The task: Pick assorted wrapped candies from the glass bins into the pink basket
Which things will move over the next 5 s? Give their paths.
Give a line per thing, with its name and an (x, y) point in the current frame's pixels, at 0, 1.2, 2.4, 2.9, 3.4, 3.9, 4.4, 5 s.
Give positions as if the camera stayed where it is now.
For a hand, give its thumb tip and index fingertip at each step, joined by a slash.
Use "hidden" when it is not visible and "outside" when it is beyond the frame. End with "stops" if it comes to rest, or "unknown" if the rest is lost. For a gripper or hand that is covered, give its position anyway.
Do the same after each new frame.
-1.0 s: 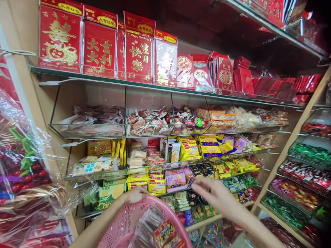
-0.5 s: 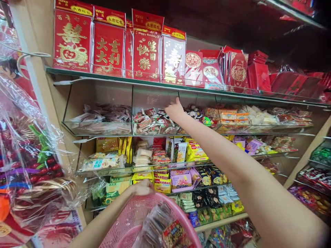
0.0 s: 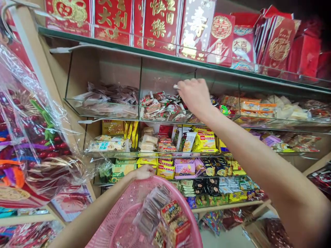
pink plastic basket: (145, 217) (141, 230) (156, 201) (157, 201) (156, 216) (152, 216) (150, 206) (152, 206)
brown candy in white and red wrapper: (177, 87) (130, 219) (143, 208) (142, 208) (142, 220) (135, 218) (133, 214) (136, 215)
left hand: (151, 176)/(152, 179) (155, 170)/(155, 176) (152, 171)/(145, 181) (150, 173)/(146, 181) (149, 186)/(143, 186) (139, 186)/(134, 182) (137, 182)/(132, 183) (139, 184)/(134, 184)
right hand: (180, 89)/(180, 91) (154, 174)/(155, 174) (173, 172)/(173, 168) (171, 92)/(168, 93) (173, 94)/(170, 96) (174, 95)/(171, 98) (172, 96)/(170, 101) (173, 96)/(173, 101)

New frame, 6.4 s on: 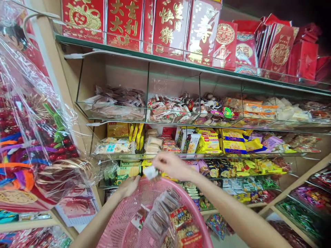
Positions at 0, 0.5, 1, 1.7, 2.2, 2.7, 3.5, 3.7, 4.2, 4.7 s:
pink plastic basket: (154, 218) (153, 220) (156, 208) (156, 206) (155, 209) (153, 221) (155, 207) stops
brown candy in white wrapper: (151, 172) (141, 202) (144, 203) (143, 202) (144, 199) (144, 205) (144, 203) (144, 201) stops
brown candy in white and red wrapper: hidden hidden hidden (169, 100) (169, 110) (149, 187) (150, 195) (150, 194) stops
small candy in white, red and green wrapper: hidden hidden hidden hidden hidden hidden hidden hidden (179, 104) (185, 97)
right hand: (155, 163)/(155, 168) (147, 198)/(148, 203) (160, 119)/(159, 125) (165, 105)/(169, 100) (172, 106)/(172, 94) (148, 193)/(148, 185) (154, 162)/(152, 161) (176, 109)/(173, 106) (183, 112)/(174, 104) (184, 101)/(184, 97)

